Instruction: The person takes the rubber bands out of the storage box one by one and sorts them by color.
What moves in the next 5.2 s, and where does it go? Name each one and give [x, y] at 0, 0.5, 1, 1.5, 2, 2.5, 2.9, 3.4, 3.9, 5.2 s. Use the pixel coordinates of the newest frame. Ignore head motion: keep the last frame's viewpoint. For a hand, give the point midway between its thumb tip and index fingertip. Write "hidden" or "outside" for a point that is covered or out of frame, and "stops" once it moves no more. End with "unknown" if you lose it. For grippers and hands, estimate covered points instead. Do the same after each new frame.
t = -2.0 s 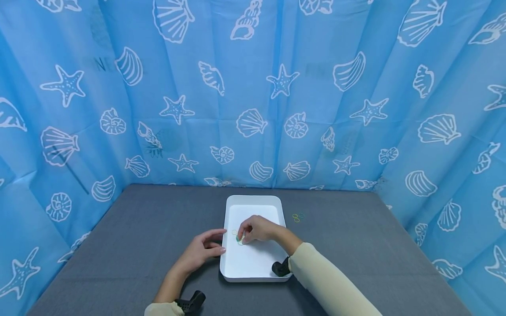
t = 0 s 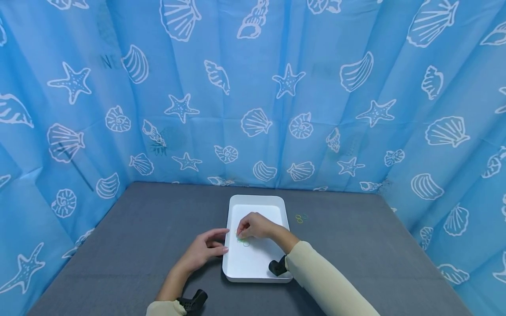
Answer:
green rubber band: [240, 237] [240, 235] [247, 226] [257, 218] [273, 217] [289, 223] [299, 228] [308, 231] [308, 225] [309, 221]
right hand: [244, 237] [244, 233] [252, 226] [261, 216] [278, 215] [294, 220] [304, 225] [313, 229] [313, 224] [315, 220]

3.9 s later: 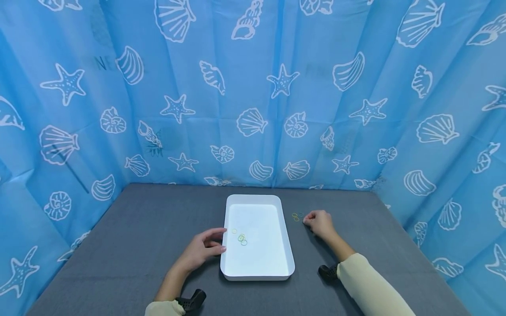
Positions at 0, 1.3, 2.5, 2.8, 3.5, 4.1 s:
right hand: [309, 222] [311, 218] [279, 202] [270, 207] [252, 221] [245, 231]

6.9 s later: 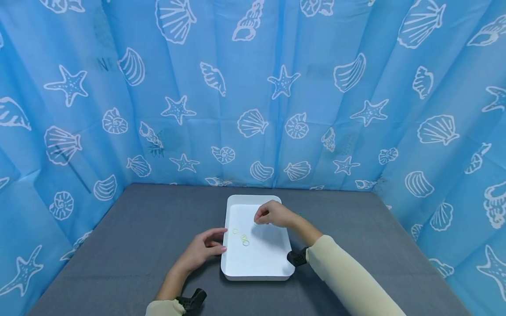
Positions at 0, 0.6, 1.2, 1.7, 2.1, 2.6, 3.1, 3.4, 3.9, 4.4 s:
green rubber band: [255, 223] [280, 218] [297, 225] [304, 229] [306, 227] [306, 226] stops
right hand: [260, 222] [284, 216] [302, 223] [309, 227] [310, 226] [311, 224] stops

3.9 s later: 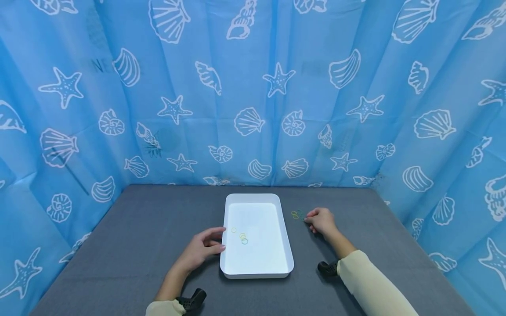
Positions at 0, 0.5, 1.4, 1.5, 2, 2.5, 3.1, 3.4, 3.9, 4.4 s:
right hand: [311, 219] [310, 218] [311, 222] [311, 222] [311, 221] [306, 211] [285, 202] [270, 203] [252, 220] [247, 237]

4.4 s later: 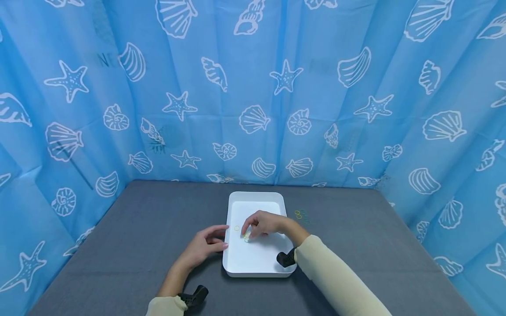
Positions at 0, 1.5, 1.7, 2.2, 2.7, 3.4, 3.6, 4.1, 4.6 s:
green rubber band: [247, 240] [248, 239] [248, 239] [247, 238] [249, 230] [266, 220] [272, 220] [289, 226] [299, 228]
right hand: [250, 236] [252, 238] [252, 239] [253, 237] [254, 227] [270, 218] [277, 218] [293, 223] [305, 227]

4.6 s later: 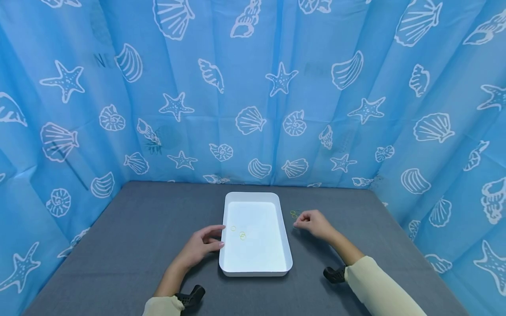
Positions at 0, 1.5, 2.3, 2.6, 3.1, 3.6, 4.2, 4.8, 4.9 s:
green rubber band: [295, 227] [305, 228] stops
right hand: [301, 226] [311, 227] [308, 215] [298, 210] [273, 207] [255, 217] [247, 232] stops

